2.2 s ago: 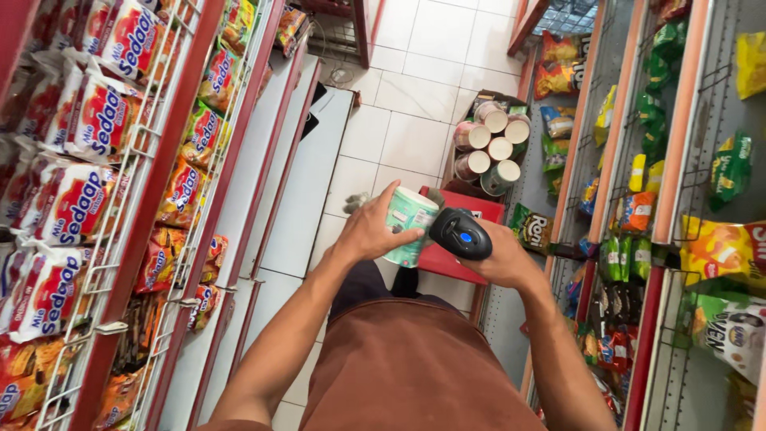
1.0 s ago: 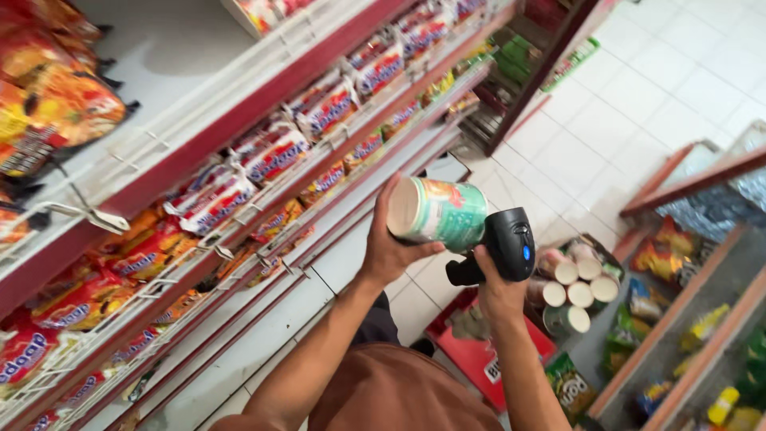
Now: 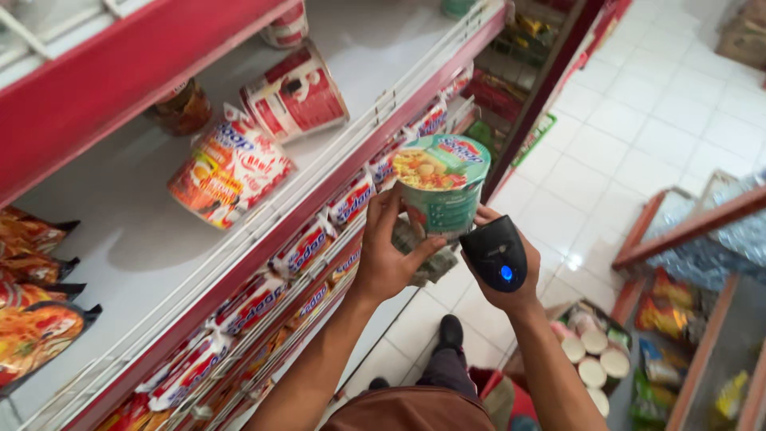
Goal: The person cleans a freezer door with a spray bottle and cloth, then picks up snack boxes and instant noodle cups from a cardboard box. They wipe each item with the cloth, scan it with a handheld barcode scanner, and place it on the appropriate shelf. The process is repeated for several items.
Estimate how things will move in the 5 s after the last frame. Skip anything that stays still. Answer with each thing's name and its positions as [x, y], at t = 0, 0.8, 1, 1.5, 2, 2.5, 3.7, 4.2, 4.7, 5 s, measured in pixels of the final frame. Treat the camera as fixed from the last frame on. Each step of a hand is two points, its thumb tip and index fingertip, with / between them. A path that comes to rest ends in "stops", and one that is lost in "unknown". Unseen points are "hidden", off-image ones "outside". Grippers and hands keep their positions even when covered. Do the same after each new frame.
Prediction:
green instant noodle cup: [440, 186] outside outside outside outside outside hidden hidden hidden hidden
black handheld barcode scanner: [496, 254] [499, 38] [478, 28] [471, 34] [472, 29] [505, 7] [579, 253] [530, 422] [570, 425] [572, 380]
green checkered cloth: [429, 260] [476, 89] [457, 113] [445, 122] [445, 118] [469, 91] [526, 248] [550, 410] [591, 414] [593, 377]
left hand: [443, 243]/[401, 177] [462, 36]/[461, 1] [450, 47]/[439, 4] [455, 54]/[436, 26] [458, 54]/[434, 5] [488, 28]/outside [547, 206]/[544, 211] [546, 380]/[545, 397] [548, 373]/[545, 376] [545, 350]/[560, 341]
right hand: [465, 248]/[478, 224] [488, 55]/[484, 12] [471, 55]/[464, 12] [477, 60]/[469, 17] [475, 58]/[463, 2] [498, 32]/outside [553, 253]/[561, 249] [513, 416]/[527, 426] [559, 429]/[577, 422] [559, 381]/[574, 382]

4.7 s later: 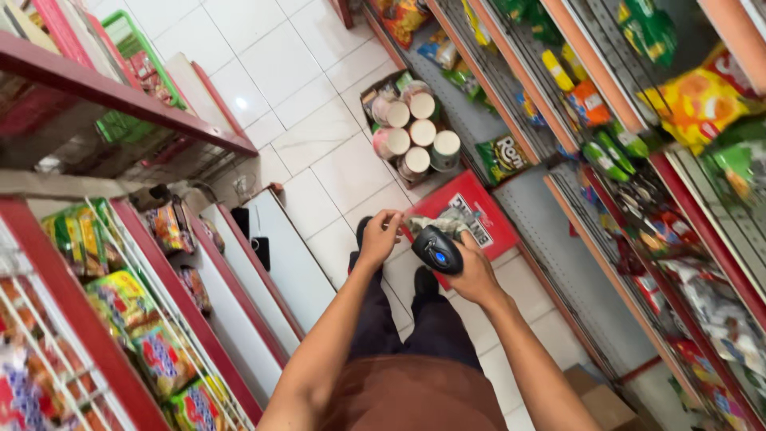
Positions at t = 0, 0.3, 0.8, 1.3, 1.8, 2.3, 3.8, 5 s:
black handheld barcode scanner: [438, 250] [410, 202] [407, 182] [407, 175] [383, 206] [461, 223] [504, 408] [486, 392]
green checkered cloth: [436, 223] [414, 177] [413, 158] [408, 152] [393, 153] [401, 197] [472, 327] [455, 339]
bright red instant noodle cup: [391, 142] [391, 142] [392, 143] [393, 143] hidden hidden [428, 324] [420, 331]
left hand: [399, 215]/[402, 215] [387, 185]/[383, 165] [396, 165]/[402, 161] [394, 152]/[395, 131] [383, 153]/[389, 136] [397, 191]/[385, 154] [401, 322]/[434, 285] [408, 360]/[428, 285]
right hand: [438, 263]/[438, 242] [406, 217]/[413, 200] [414, 198]/[415, 178] [410, 186]/[411, 171] [392, 218]/[379, 189] [444, 239]/[460, 219] [483, 381]/[478, 367] [468, 380]/[470, 365]

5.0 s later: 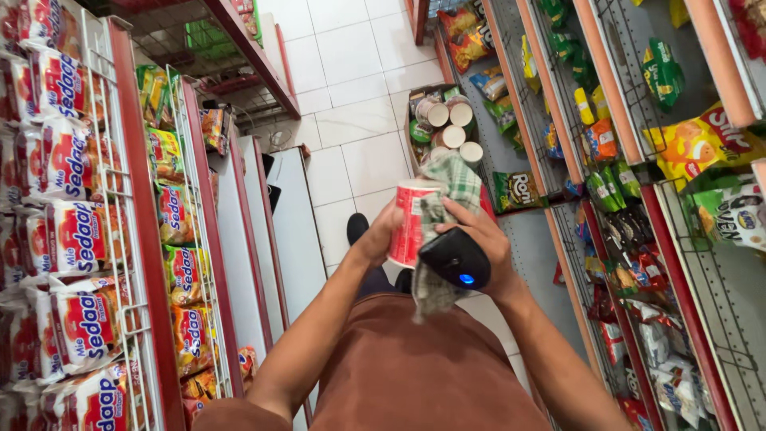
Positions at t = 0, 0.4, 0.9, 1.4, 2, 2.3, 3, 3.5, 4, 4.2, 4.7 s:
black handheld barcode scanner: [456, 260] [437, 252] [418, 256] [442, 224] [436, 197] [403, 146] [191, 59] outside outside outside outside
green checkered cloth: [445, 210] [454, 179] [428, 188] [363, 199] [287, 211] [253, 187] [149, 115] [14, 30] outside outside outside
bright red instant noodle cup: [413, 223] [401, 188] [370, 195] [393, 204] [364, 195] [324, 157] [112, 57] outside outside outside outside
left hand: [403, 215]/[432, 189] [371, 189]/[426, 181] [325, 188]/[383, 171] [398, 214]/[375, 169] [372, 202]/[356, 165] [313, 158]/[289, 131] [134, 97]/[70, 87] [12, 8]/outside outside outside outside
right hand: [444, 250]/[451, 231] [430, 245]/[439, 221] [425, 250]/[414, 232] [443, 240]/[446, 221] [441, 210]/[439, 192] [388, 169]/[390, 152] [167, 79]/[134, 38] outside outside outside outside

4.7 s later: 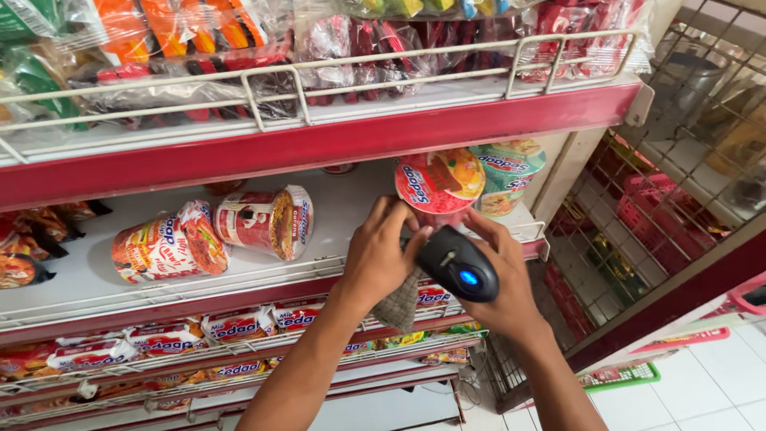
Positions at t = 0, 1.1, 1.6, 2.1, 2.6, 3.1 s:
black handheld barcode scanner: [457, 265] [434, 286] [244, 364] [263, 329] [297, 324] [332, 313]
green checkered cloth: [400, 298] [359, 322] [268, 420] [138, 370] [166, 353] [206, 339]
dark red and white noodle cup: [264, 223] [264, 223] [264, 223] [264, 223] [281, 218] [312, 206]
left hand: [428, 230]/[410, 220] [361, 291]/[354, 253] [291, 367]/[246, 310] [251, 360]/[248, 297] [272, 352]/[277, 294] [308, 346]/[316, 290]
right hand: [452, 279]/[458, 239] [414, 302]/[426, 278] [281, 399]/[253, 350] [275, 250]/[296, 228] [314, 215]/[311, 207] [321, 250]/[328, 212]

